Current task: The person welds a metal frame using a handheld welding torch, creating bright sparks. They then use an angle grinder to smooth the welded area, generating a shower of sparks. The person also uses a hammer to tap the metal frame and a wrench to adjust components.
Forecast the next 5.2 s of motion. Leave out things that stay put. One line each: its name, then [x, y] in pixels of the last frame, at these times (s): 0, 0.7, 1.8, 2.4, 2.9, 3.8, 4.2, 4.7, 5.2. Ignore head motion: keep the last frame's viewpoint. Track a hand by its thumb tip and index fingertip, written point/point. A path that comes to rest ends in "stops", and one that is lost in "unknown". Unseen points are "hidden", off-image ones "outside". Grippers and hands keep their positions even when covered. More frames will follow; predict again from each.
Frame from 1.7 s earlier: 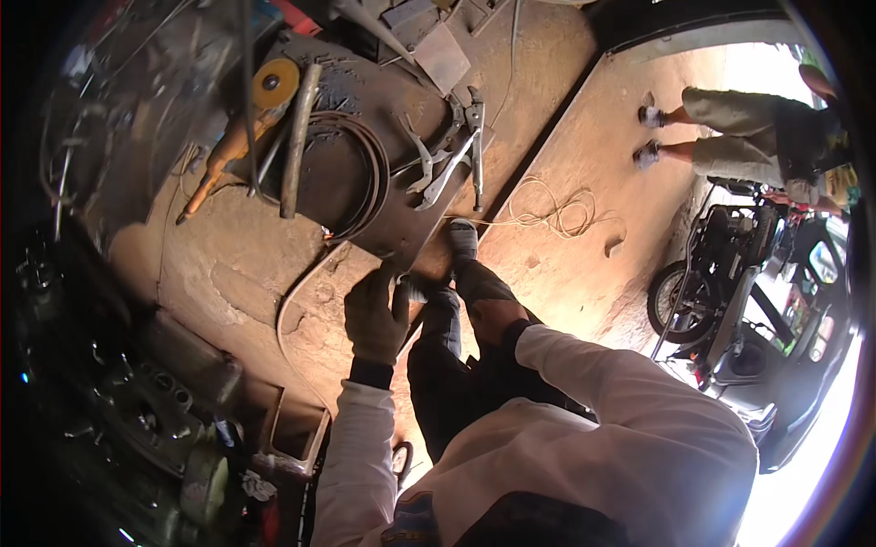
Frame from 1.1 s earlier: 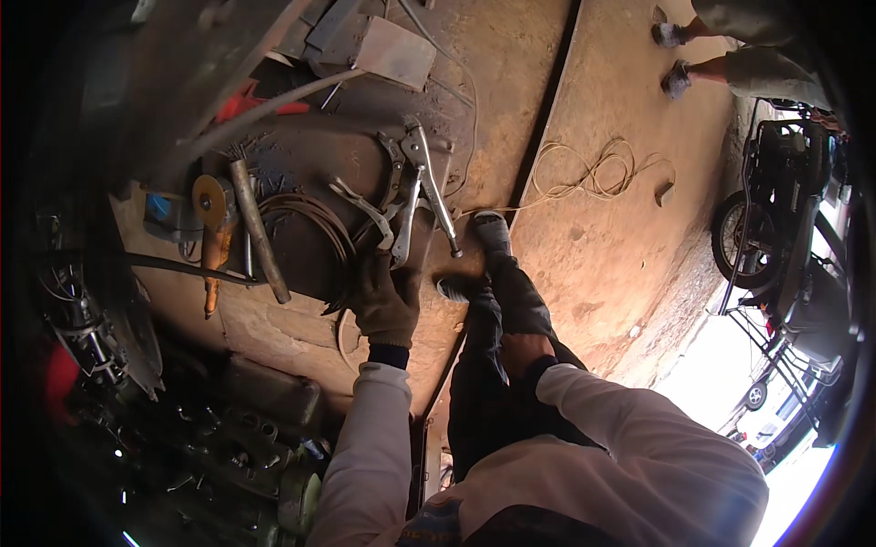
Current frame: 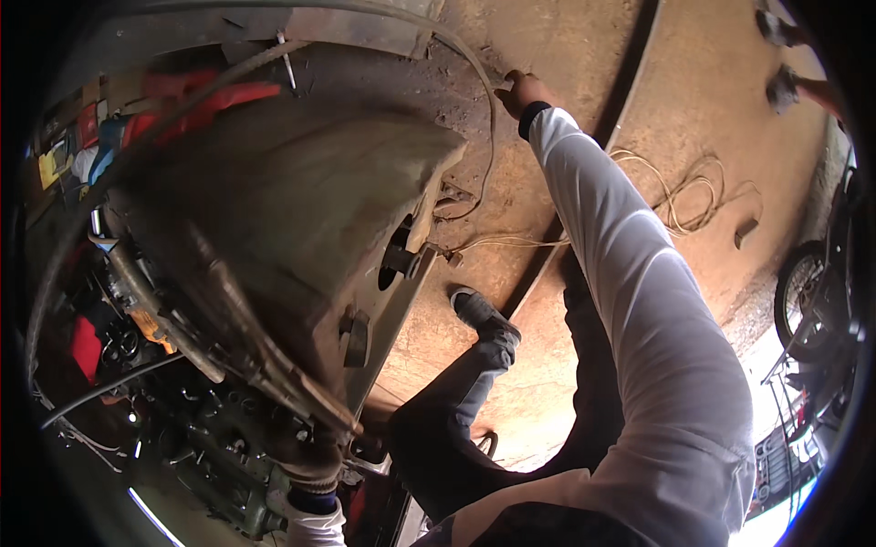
short flat metal bar: [485, 67] [560, 194] [342, 482] [254, 454] [116, 407] [47, 320] hidden hidden hidden
left hand: [324, 412]/[284, 392] [332, 403]/[309, 398] [346, 490]/[358, 485] [260, 466]/[259, 458] [114, 412]/[106, 405] [40, 318]/[46, 312] unknown
right hand: [497, 89]/[509, 76] [562, 238]/[557, 229] [505, 421]/[524, 406] [230, 452]/[230, 428] [121, 410]/[122, 402] [82, 356]/[86, 345] [87, 362]/[96, 350] [84, 350]/[93, 344] [79, 372]/[85, 367]

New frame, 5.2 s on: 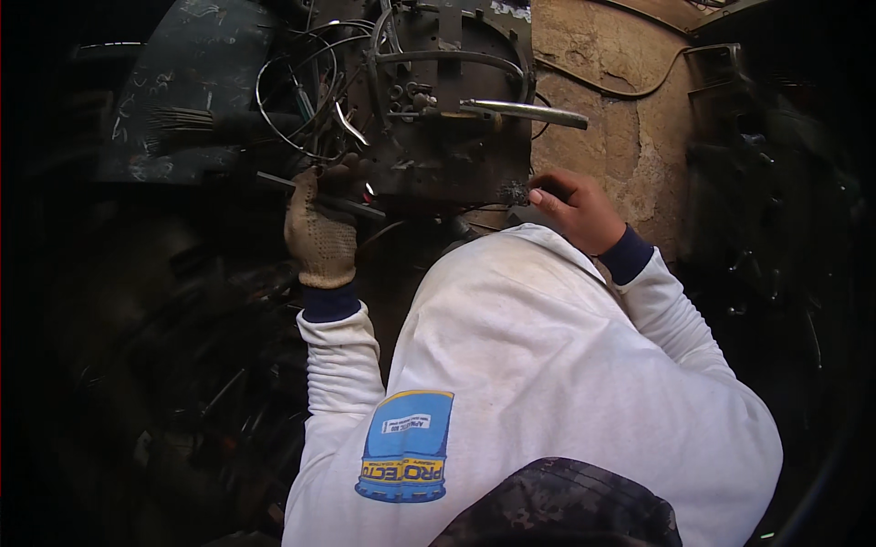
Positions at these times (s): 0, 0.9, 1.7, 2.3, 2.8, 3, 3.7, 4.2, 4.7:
short flat metal bar: [322, 197] [345, 106] [347, 180] [372, 172] [378, 170] [375, 168] [377, 169] [376, 168] [369, 170]
left hand: [317, 174]/[326, 160] [362, 121]/[362, 120] [328, 170]/[335, 160] [355, 167]/[351, 168] [354, 166]/[359, 173] [361, 164]/[362, 167] [359, 161]/[365, 175] [362, 163]/[367, 169] [339, 175]/[344, 168]
right hand: [532, 196]/[533, 191] [533, 179]/[532, 167] [535, 182]/[535, 174] [536, 189]/[538, 182] [537, 189]/[538, 184] [536, 189]/[537, 184] stops

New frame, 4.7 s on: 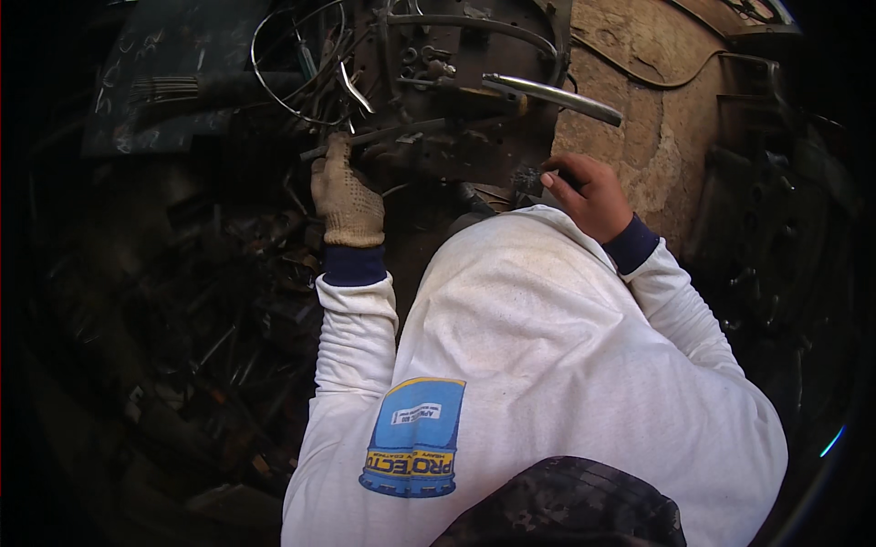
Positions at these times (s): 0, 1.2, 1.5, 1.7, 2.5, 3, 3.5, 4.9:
short flat metal bar: [372, 137] [415, 181] [417, 178] [417, 176] [372, 125] [376, 132] [379, 137] [383, 135]
left hand: [338, 141]/[345, 133] [413, 128]/[410, 130] [415, 127]/[411, 124] [415, 126]/[412, 122] [336, 111]/[354, 108] [354, 129]/[343, 121] [352, 139]/[343, 130] [356, 136]/[349, 130]

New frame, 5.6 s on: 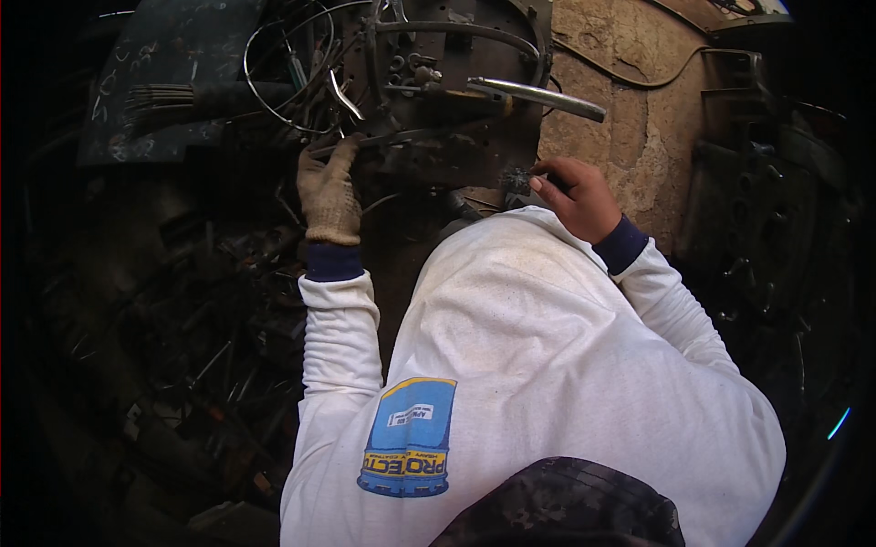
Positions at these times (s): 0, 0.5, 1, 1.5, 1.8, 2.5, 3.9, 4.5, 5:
left hand: [354, 138]/[340, 139] [360, 136]/[338, 136] [361, 134]/[338, 133] [360, 137]/[342, 133] [359, 138]/[341, 134] [360, 137]/[342, 136] [372, 139]/[353, 141] stops
right hand: [534, 182]/[536, 174] [535, 183]/[535, 176] [534, 184]/[536, 174] [538, 182]/[540, 176] [539, 182]/[541, 173] [533, 180]/[534, 173] outside unknown

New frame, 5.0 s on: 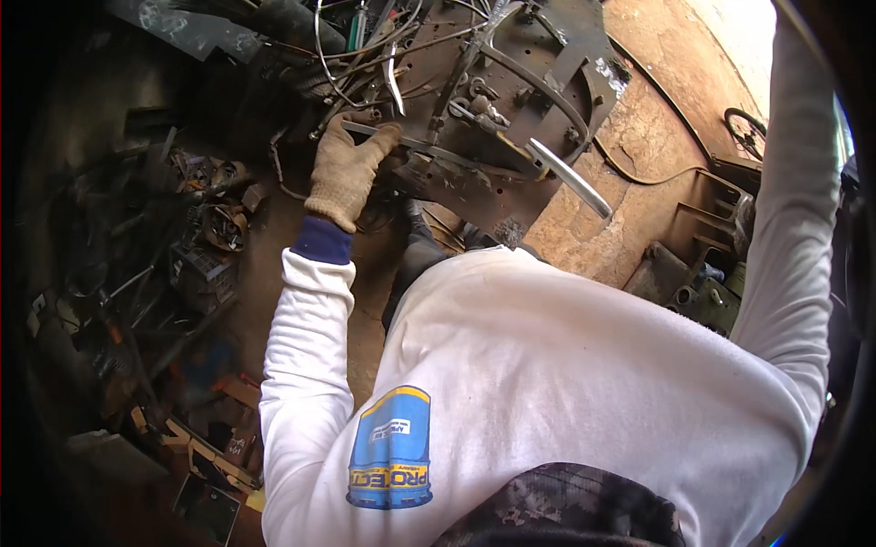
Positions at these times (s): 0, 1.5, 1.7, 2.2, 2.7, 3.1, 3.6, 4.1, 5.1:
short flat metal bar: [402, 142] [394, 127] stops
welding electrode holder with rod: hidden [525, 337] [511, 324] [488, 309] [487, 308] [485, 300] [481, 292] [474, 287] [458, 284]
left hand: [398, 131]/[381, 122] [403, 125]/[382, 108] [393, 121]/[374, 104] [398, 124]/[386, 103] [399, 125]/[386, 109] [404, 125]/[381, 105] [395, 123]/[369, 104] [396, 122]/[372, 105] [400, 123]/[377, 105]
right hand: outside [506, 328]/[528, 320] [496, 322]/[517, 312] [481, 318]/[502, 304] [480, 317]/[501, 303] [482, 311]/[502, 296] [479, 305]/[500, 291] [476, 302]/[496, 289] [471, 303]/[490, 291]

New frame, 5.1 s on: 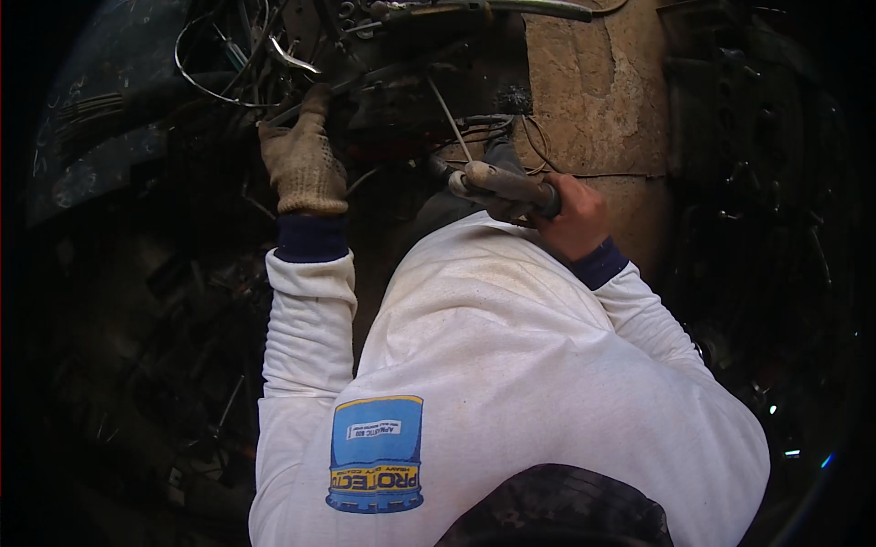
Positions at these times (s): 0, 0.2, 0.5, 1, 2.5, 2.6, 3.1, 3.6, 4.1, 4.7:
welding electrode holder with rod: [506, 191] [502, 193] [500, 194] [503, 196] [523, 203] [523, 204] [522, 205] [525, 208] [544, 212] [562, 215]
left hand: [323, 86]/[296, 92] [323, 88]/[296, 94] [322, 90]/[298, 95] [321, 99]/[316, 98] [325, 94]/[304, 91] [330, 93]/[309, 88] [329, 96]/[307, 92] [326, 98]/[303, 97] [321, 101]/[301, 101] [317, 106]/[303, 97]
right hand: [534, 203]/[542, 178] [536, 204]/[544, 182] [536, 204]/[543, 183] [535, 198]/[549, 182] [543, 213]/[553, 186] [542, 212]/[553, 186] [544, 211]/[553, 187] [541, 213]/[553, 190] [557, 212]/[565, 187] [571, 214]/[579, 190]

